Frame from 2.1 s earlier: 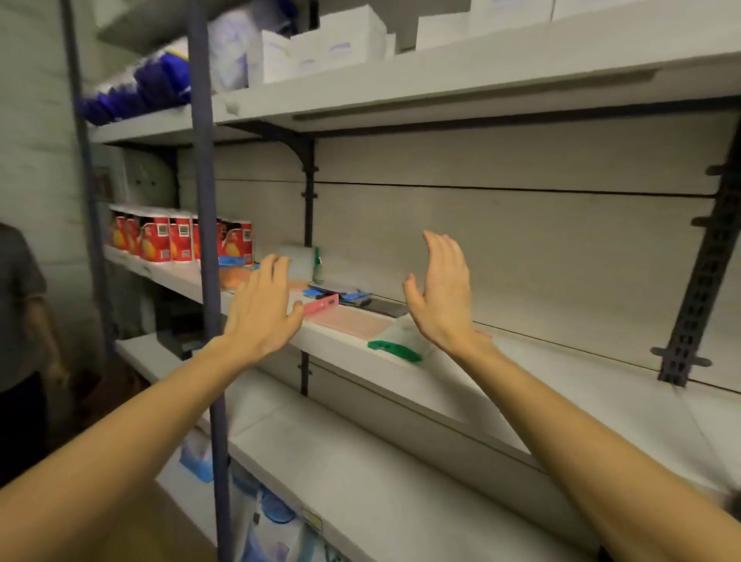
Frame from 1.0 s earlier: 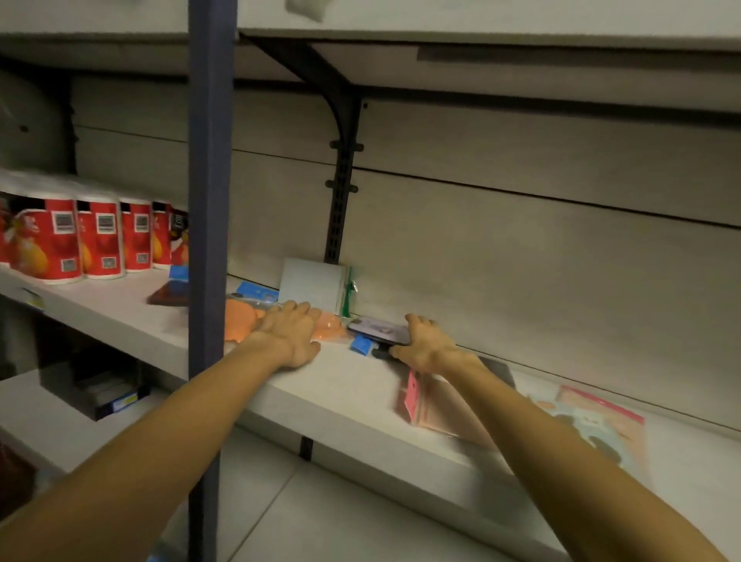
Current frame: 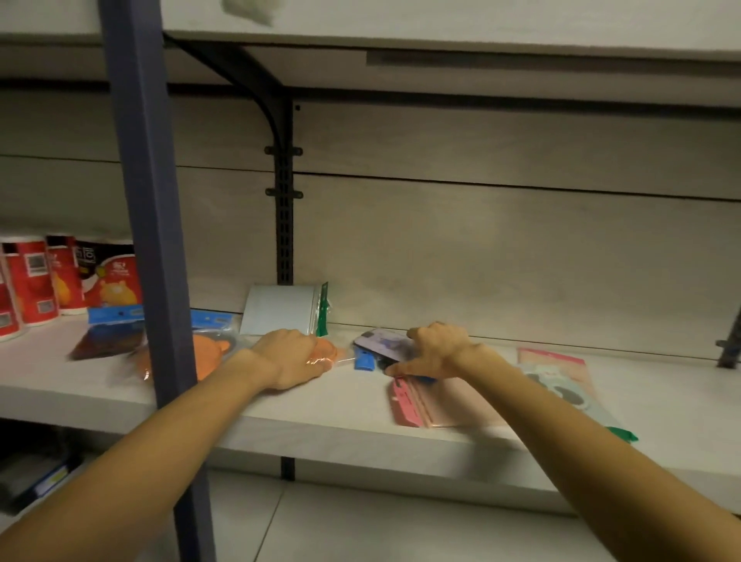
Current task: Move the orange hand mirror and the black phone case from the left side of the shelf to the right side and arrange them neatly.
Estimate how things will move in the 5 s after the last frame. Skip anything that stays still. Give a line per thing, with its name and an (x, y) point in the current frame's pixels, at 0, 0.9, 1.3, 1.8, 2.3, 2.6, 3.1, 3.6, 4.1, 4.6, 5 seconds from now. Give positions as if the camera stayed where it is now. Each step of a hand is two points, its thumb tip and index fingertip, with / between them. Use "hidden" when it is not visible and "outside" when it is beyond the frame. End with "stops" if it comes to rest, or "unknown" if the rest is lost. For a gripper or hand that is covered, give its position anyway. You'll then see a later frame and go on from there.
orange hand mirror in clear bag: (321, 352) (333, 308) (469, 270) outside outside outside outside outside outside stops
black and purple phone case with blue tag: (386, 345) (448, 319) (609, 294) outside outside outside outside outside outside outside outside
left hand: (330, 361)/(325, 348) (328, 307)/(324, 302) (464, 265)/(453, 278) outside outside outside outside outside outside outside outside
right hand: (389, 367)/(420, 353) (475, 311)/(473, 332) (663, 296)/(637, 312) outside outside outside outside outside outside outside outside

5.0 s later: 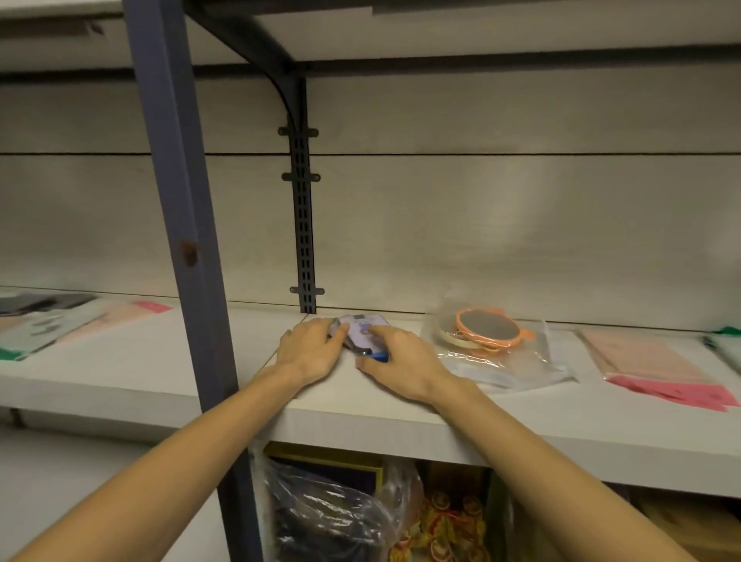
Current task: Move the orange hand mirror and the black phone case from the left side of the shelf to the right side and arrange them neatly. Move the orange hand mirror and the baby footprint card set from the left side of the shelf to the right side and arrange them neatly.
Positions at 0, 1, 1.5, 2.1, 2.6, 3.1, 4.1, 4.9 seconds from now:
left hand: (344, 321)/(336, 327) outside outside outside outside outside outside outside
right hand: (358, 358)/(364, 331) outside outside outside outside outside outside outside

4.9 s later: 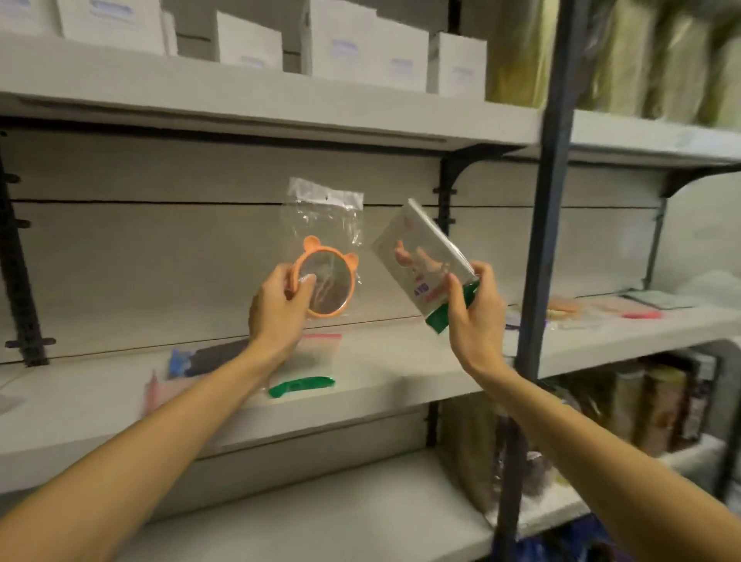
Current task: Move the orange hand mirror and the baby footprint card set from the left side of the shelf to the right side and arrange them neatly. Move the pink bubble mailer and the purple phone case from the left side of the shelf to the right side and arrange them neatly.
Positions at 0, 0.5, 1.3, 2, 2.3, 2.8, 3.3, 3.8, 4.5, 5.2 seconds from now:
orange hand mirror with ears in clear bag: (324, 280) (604, 304) (567, 283) (563, 299) stops
silver footprint pack with green tag: (424, 260) (668, 279) (635, 282) (602, 281) (610, 280) (665, 279) (651, 300) (659, 298) stops
left hand: (312, 276)/(303, 289) (575, 291)/(569, 299) (551, 282)/(543, 285) (550, 290)/(533, 285) (549, 288)/(537, 277) (645, 294)/(636, 288) (651, 305)/(636, 306) (640, 290)/(622, 287) (628, 237)/(632, 211) (292, 360)/(252, 325)
right hand: (449, 277)/(458, 265) (707, 300)/(713, 289) (652, 281)/(657, 280) (619, 276)/(620, 276) (627, 276)/(626, 277) (682, 276)/(683, 276) (675, 299)/(669, 296) (664, 285)/(666, 273) (629, 237)/(642, 214) (373, 326)/(366, 292)

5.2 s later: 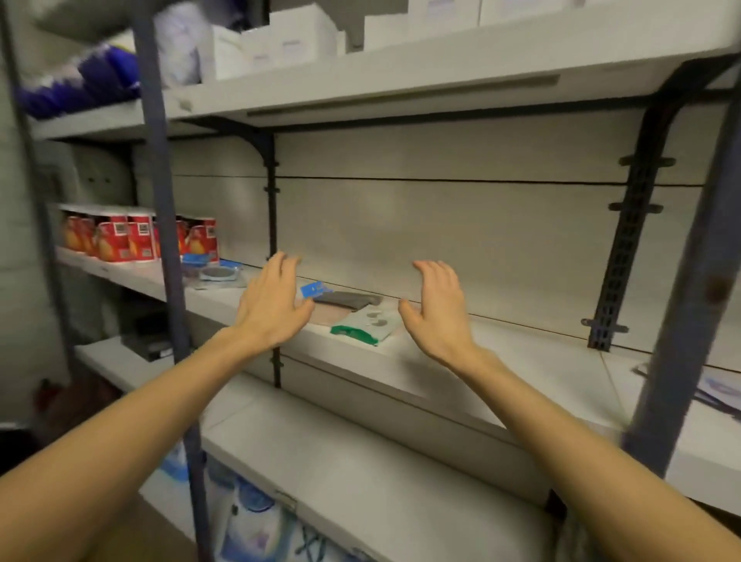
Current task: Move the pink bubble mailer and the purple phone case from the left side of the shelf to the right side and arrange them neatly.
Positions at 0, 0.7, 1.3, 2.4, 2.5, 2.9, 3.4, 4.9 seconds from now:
pink quilted pack: (328, 314) (318, 313) (315, 299) (404, 234) (448, 229) outside outside outside
purple cartoon phone case with blue tag: (344, 300) (338, 296) (347, 285) (523, 243) (603, 248) outside outside outside
left hand: (311, 296)/(296, 261) (301, 317)/(298, 300) (290, 296)/(295, 293) (394, 250)/(399, 259) (434, 259)/(441, 261) outside outside outside
right hand: (403, 298)/(417, 265) (339, 305)/(356, 303) (344, 275)/(356, 289) (521, 249)/(521, 261) (616, 265)/(606, 276) outside outside outside

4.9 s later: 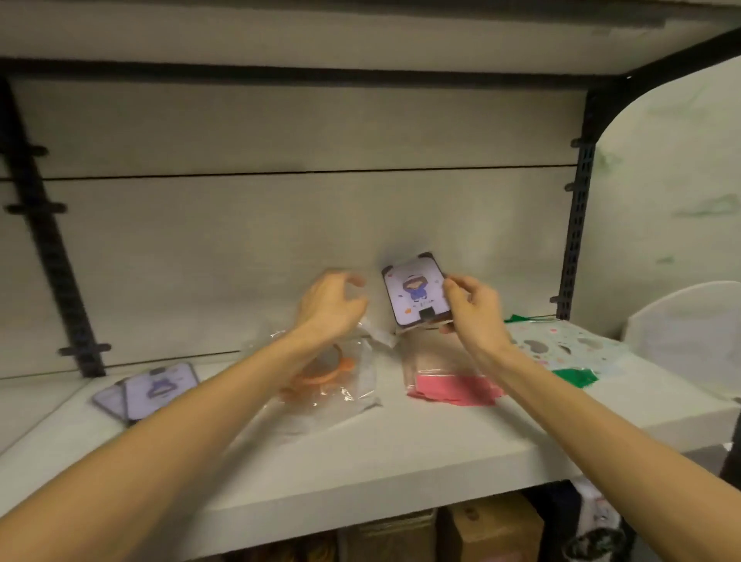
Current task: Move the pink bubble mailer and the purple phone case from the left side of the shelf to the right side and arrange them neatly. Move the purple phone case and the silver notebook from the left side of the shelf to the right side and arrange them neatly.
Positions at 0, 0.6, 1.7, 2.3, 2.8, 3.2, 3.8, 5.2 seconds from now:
purple cartoon phone case with blue tag: (417, 291) (183, 304) (141, 399) (126, 411) stops
left hand: (361, 297)/(362, 283) (113, 368)/(107, 352) (110, 401)/(106, 384) outside outside outside outside outside
right hand: (448, 284)/(437, 280) (213, 303)/(213, 292) (159, 390)/(157, 350) outside outside outside outside outside

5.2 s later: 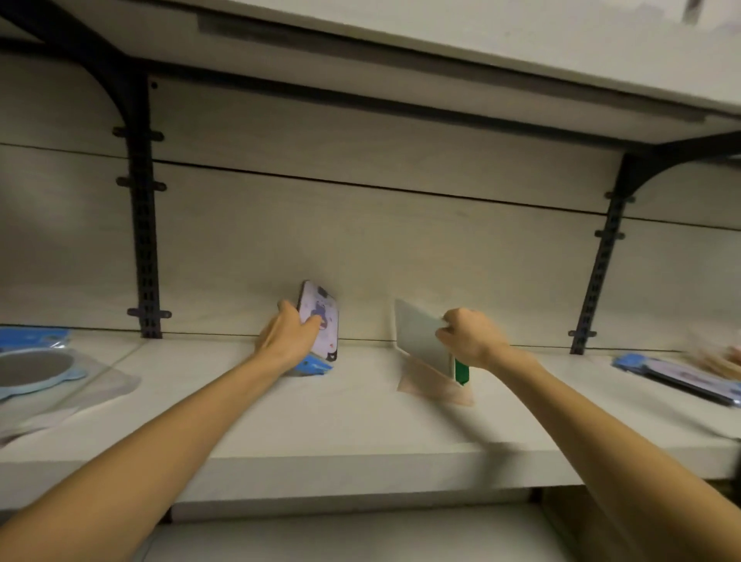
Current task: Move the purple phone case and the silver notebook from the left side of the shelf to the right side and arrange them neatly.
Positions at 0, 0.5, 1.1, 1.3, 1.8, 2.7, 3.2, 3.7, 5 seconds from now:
purple cartoon phone case with black back: (318, 321) (407, 272) outside outside outside (682, 376) (668, 374) (668, 374) hidden
silver footprint notebook with green tag: (425, 338) (525, 308) outside outside outside outside outside outside outside
left hand: (315, 315)/(295, 317) (399, 285)/(390, 275) outside outside outside (717, 354)/(699, 336) outside outside outside
right hand: (445, 330)/(449, 339) (540, 329)/(548, 329) outside outside outside outside outside outside outside

